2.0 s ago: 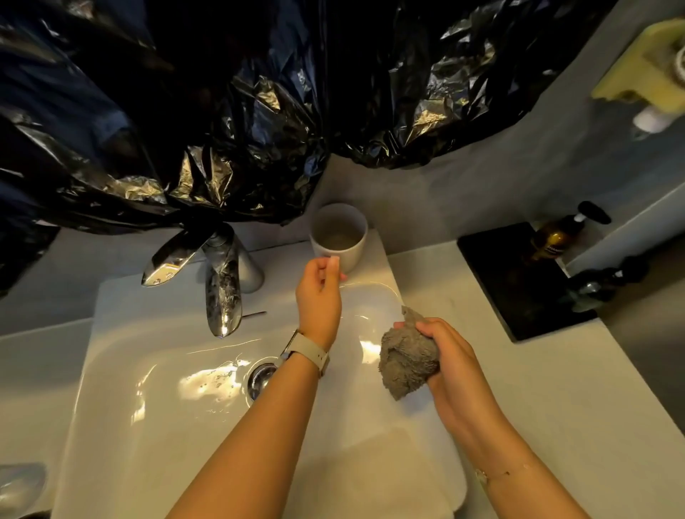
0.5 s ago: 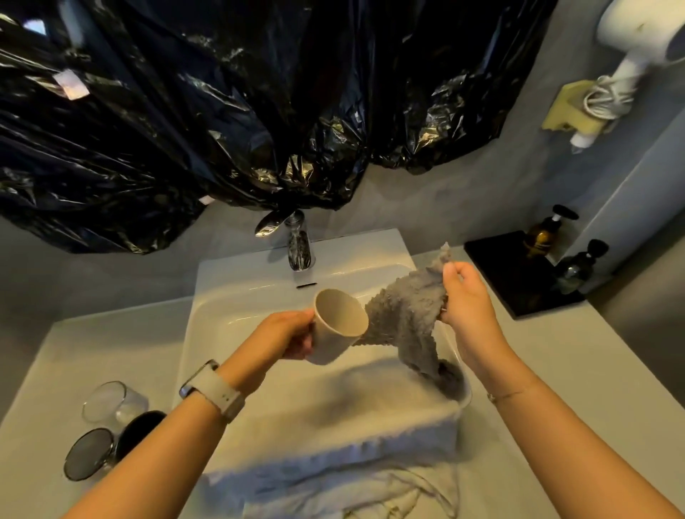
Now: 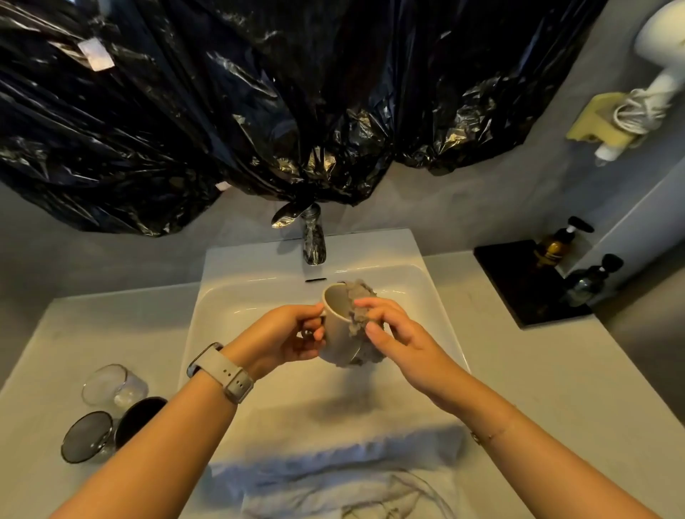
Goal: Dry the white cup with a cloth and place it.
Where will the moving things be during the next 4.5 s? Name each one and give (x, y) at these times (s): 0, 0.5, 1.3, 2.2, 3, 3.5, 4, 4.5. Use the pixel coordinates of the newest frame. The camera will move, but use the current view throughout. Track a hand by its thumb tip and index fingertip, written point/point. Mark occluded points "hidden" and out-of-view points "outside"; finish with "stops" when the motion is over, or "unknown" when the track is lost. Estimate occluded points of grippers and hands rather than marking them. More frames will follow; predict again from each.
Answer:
white mug: (340, 323) (348, 324) (348, 349) (330, 348) (339, 349) (354, 342) (362, 342) (364, 365)
gray cloth: (364, 321) (362, 344) (370, 331) (366, 367) (349, 371) (357, 369) (370, 379) (368, 403)
left hand: (323, 305)/(308, 323) (332, 311)/(314, 326) (333, 323)/(315, 342) (323, 325)/(344, 330) (332, 327)/(358, 343) (333, 323)/(354, 331) (356, 339)/(350, 323) (352, 341)/(362, 351)
right hand: (365, 326)/(353, 333) (371, 337)/(359, 305) (359, 309)/(353, 270) (366, 333)/(377, 326) (337, 383)/(333, 361) (340, 370)/(335, 349) (356, 389)/(352, 367) (351, 407)/(344, 379)

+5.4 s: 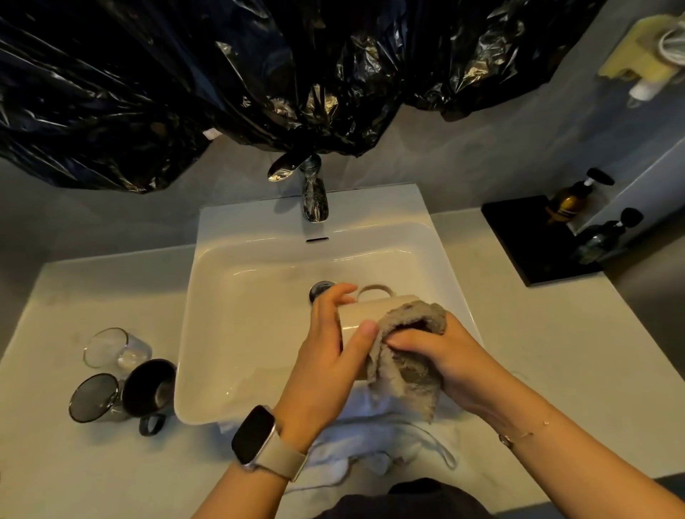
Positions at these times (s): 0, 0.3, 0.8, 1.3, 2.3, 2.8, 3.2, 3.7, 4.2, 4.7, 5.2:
white mug: (366, 323) (343, 330) (360, 333) (373, 313) (355, 321) (357, 327) (343, 336) (361, 323) (362, 317) (349, 338) (350, 351)
gray cloth: (408, 355) (387, 352) (401, 347) (381, 350) (391, 346) (395, 352) (380, 339) (379, 359) (365, 352) (389, 338) (417, 309)
left hand: (373, 308)/(363, 289) (348, 314)/(351, 308) (372, 327)/(359, 296) (342, 290)/(384, 317) (361, 320)/(355, 298) (364, 332)/(354, 298) (348, 323)/(346, 295) (330, 298)/(359, 309) (308, 335)/(351, 309) (355, 321)/(346, 310) (331, 318)/(344, 317)
right hand: (378, 350)/(374, 334) (363, 325)/(351, 310) (376, 313)/(358, 317) (361, 350)/(352, 330) (380, 322)/(369, 317) (371, 326)/(366, 321) (372, 303)/(355, 299) (354, 366)/(349, 341) (352, 355)/(350, 339) (382, 300)/(372, 302) (405, 283)/(396, 276)

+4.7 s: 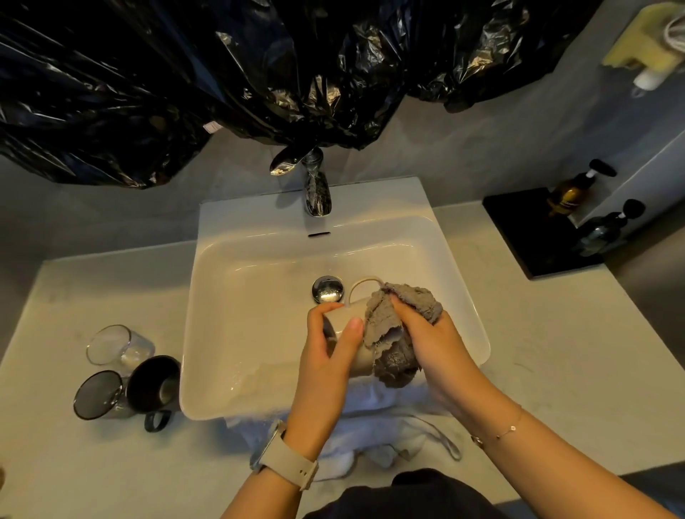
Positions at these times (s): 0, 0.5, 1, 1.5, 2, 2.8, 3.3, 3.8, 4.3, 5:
white mug: (355, 332) (357, 345) (352, 336) (332, 316) (342, 324) (343, 324) (342, 330) (346, 329) (334, 301) (339, 316)
gray cloth: (396, 332) (424, 302) (393, 315) (367, 308) (381, 319) (392, 345) (388, 352) (385, 352) (376, 349) (372, 322)
left hand: (362, 315)/(352, 304) (338, 312)/(350, 311) (355, 284)/(352, 297) (315, 281)/(332, 283) (324, 289)/(333, 296) (346, 284)/(336, 285) (342, 297)/(337, 296) (346, 289)/(339, 295) (303, 283)/(299, 286) (338, 284)/(326, 276)
right hand: (388, 294)/(378, 296) (412, 276)/(402, 269) (383, 295)/(374, 285) (366, 303)/(363, 275) (374, 309)/(370, 293) (364, 287)/(352, 312) (368, 308)/(352, 319) (372, 303)/(356, 314) (387, 304)/(370, 307) (354, 313)/(379, 242)

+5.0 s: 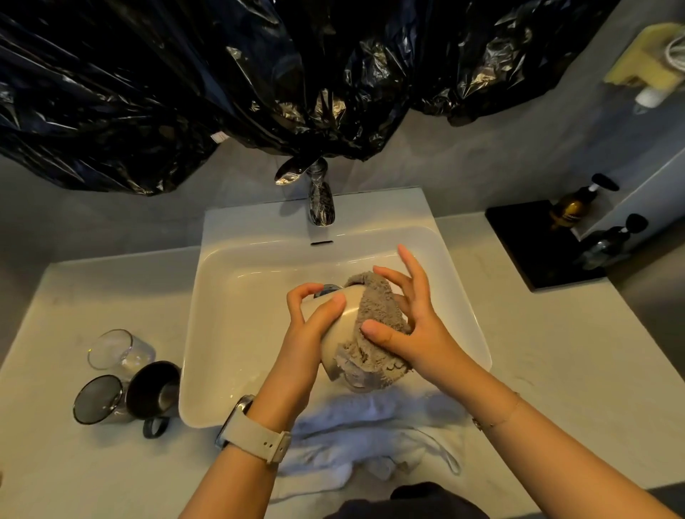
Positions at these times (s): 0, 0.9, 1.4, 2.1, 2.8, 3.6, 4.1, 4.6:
white mug: (340, 326) (354, 329) (354, 309) (364, 310) (363, 316) (361, 322) (362, 323) (351, 322)
gray cloth: (374, 334) (385, 336) (387, 334) (395, 325) (392, 336) (394, 343) (409, 326) (389, 325)
left hand: (340, 295)/(328, 286) (340, 282)/(368, 296) (361, 304)/(350, 286) (371, 297)/(357, 281) (371, 302)/(363, 295) (375, 314)/(352, 290) (351, 295)/(344, 295) (324, 293)/(348, 294)
right hand: (355, 324)/(382, 254) (376, 325)/(378, 286) (380, 284)/(367, 283) (386, 294)/(391, 271) (390, 299)/(386, 287) (399, 296)/(377, 298) (390, 333)/(390, 314) (368, 323)/(380, 307)

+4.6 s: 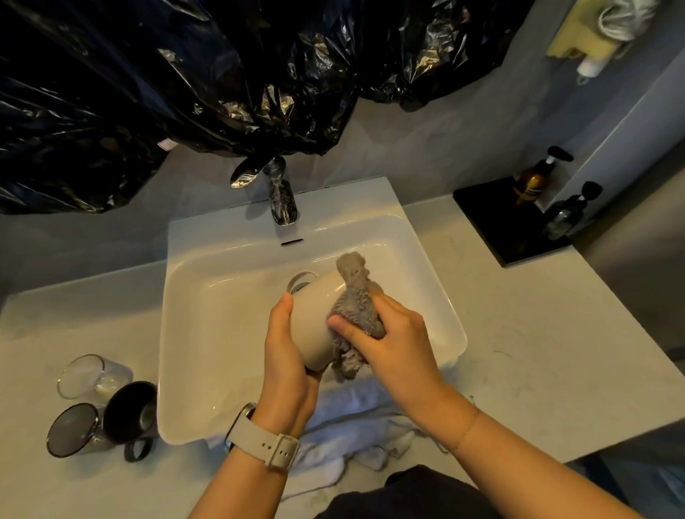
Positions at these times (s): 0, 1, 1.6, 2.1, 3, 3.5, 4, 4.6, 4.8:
white mug: (320, 318) (326, 291) (338, 297) (330, 299) (322, 324) (312, 329) (319, 352) (319, 353) (319, 335)
gray cloth: (355, 316) (355, 321) (367, 332) (381, 357) (368, 336) (352, 299) (356, 337) (350, 353) (334, 347)
left hand: (289, 292)/(314, 290) (303, 278)/(299, 285) (349, 313)/(313, 279) (353, 343)/(314, 271) (324, 333)/(310, 299) (297, 302)/(330, 308) (321, 313)/(344, 326) (315, 319)/(340, 330) (296, 311)/(310, 325)
right hand: (333, 316)/(347, 299) (358, 277)/(335, 283) (374, 262)/(346, 275) (341, 277)/(324, 314) (349, 301)/(357, 310) (340, 319)/(355, 258) (333, 349)/(319, 350) (329, 395)/(331, 370) (308, 354)/(308, 353)

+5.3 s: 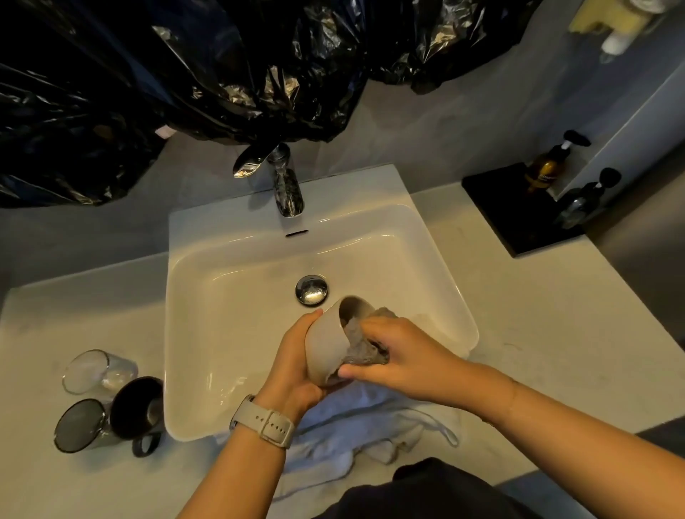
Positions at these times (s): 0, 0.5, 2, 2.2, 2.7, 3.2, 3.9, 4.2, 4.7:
white mug: (336, 340) (439, 333) (197, 392) (97, 411) outside outside (58, 279) (81, 277) (114, 259)
gray cloth: (366, 342) (489, 300) (501, 353) (501, 353) (501, 353) (501, 353) hidden hidden hidden
black mug: (136, 410) (136, 410) (136, 410) (136, 410) (136, 410) (141, 401) (134, 277) (148, 271) (164, 250)
left hand: (329, 311)/(351, 327) (431, 324)/(438, 311) (142, 357)/(158, 392) (48, 387)/(25, 426) outside outside (54, 291)/(57, 300) (81, 296)/(87, 301) (119, 283)/(124, 289)
right hand: (335, 367)/(347, 356) (463, 319)/(455, 301) (231, 366)/(227, 342) (143, 373)/(135, 351) (119, 467)/(127, 461) (135, 429)/(124, 449) (130, 295)/(123, 310) (145, 290)/(136, 301) (158, 268)/(154, 276)

